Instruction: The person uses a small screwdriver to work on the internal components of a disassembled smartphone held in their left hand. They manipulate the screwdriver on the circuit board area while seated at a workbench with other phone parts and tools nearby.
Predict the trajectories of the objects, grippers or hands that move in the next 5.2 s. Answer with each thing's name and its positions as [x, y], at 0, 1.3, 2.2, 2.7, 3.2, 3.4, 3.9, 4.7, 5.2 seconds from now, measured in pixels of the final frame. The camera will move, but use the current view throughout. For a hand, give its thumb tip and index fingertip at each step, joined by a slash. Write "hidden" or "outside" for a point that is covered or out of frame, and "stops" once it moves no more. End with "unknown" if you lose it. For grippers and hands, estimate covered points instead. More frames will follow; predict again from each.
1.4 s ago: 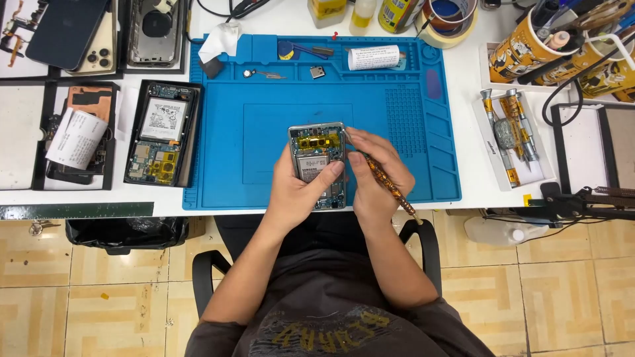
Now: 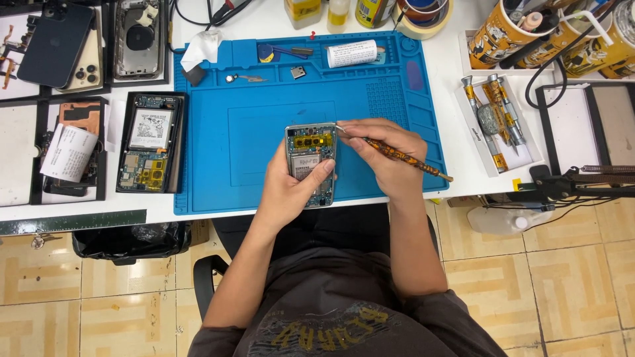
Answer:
opened smartphone with exposed circuit board: [311, 166] [312, 166] [312, 166] [303, 165] [317, 157] [307, 141] [298, 146] stops
thin screwdriver with orange patterned handle: [395, 154] [396, 156] [394, 160] [393, 176] [398, 192] [403, 156] [382, 157] [378, 154] [378, 153]
left hand: [333, 164]/[321, 142] [333, 164]/[322, 146] [333, 165]/[322, 143] [322, 175]/[302, 131] [342, 179]/[321, 127] [338, 147]/[302, 112] [327, 151]/[290, 119] stops
right hand: [349, 138]/[349, 131] [349, 142]/[349, 134] [346, 140]/[346, 131] [357, 150]/[355, 145] [364, 170]/[365, 161] [365, 132]/[369, 121] [338, 137]/[342, 132] [338, 133]/[342, 129] [334, 132]/[338, 128]

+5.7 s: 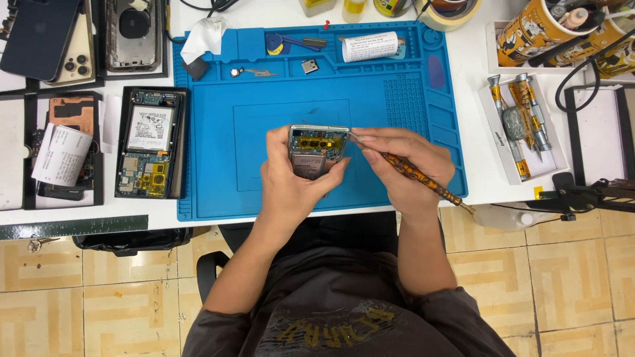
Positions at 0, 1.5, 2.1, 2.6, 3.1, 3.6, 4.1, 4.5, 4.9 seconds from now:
right hand: [361, 142]/[365, 141] [357, 148]/[364, 143] [361, 141]/[358, 138] [354, 143]/[358, 139] [353, 150]/[360, 145] [355, 140]/[356, 136] [351, 142]/[355, 136] [353, 141]/[354, 138] [347, 143]/[350, 138]

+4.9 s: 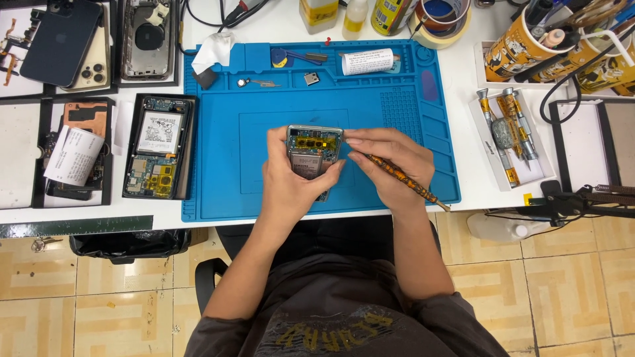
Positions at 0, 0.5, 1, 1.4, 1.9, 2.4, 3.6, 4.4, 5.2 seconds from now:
opened smartphone with exposed circuit board: [312, 157] [310, 157] [311, 158] [311, 158] [314, 160] [322, 193] [309, 212] [316, 165] [311, 158]
thin screwdriver with orange patterned handle: [397, 174] [397, 173] [398, 171] [398, 171] [392, 176] [392, 196] [447, 253] [423, 162] [403, 157]
left hand: [342, 166]/[306, 132] [341, 165]/[306, 133] [340, 166]/[304, 132] [340, 165]/[305, 133] [343, 166]/[306, 131] [353, 201]/[314, 162] [341, 213]/[305, 180] [348, 168]/[306, 135] [342, 163]/[299, 129]
right hand: [346, 144]/[349, 139] [347, 144]/[350, 136] [346, 151]/[354, 144] [348, 152]/[354, 143] [353, 142]/[355, 119] [353, 160]/[351, 149] [462, 223]/[430, 231] [392, 143]/[375, 122] [356, 147]/[361, 138]

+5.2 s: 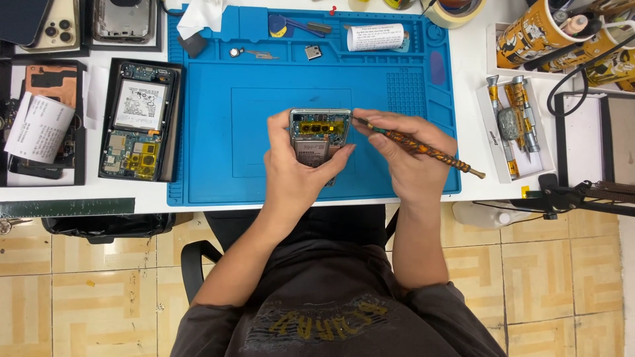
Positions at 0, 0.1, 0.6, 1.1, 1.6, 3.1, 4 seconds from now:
opened smartphone with exposed circuit board: [316, 143] [316, 143] [316, 146] [316, 145] [318, 148] [323, 155] [321, 154]
thin screwdriver with orange patterned handle: [418, 147] [418, 148] [418, 154] [418, 155] [422, 154] [436, 162] [425, 165]
left hand: [350, 150]/[304, 109] [349, 150]/[303, 109] [349, 150]/[306, 114] [349, 152]/[305, 113] [353, 154]/[310, 115] [358, 159]/[318, 119] [356, 158]/[316, 117]
right hand: [366, 133]/[373, 124] [366, 132]/[372, 123] [363, 133]/[368, 126] [363, 135]/[368, 128] [370, 136]/[374, 126] [378, 144]/[381, 134] [368, 140]/[373, 133]

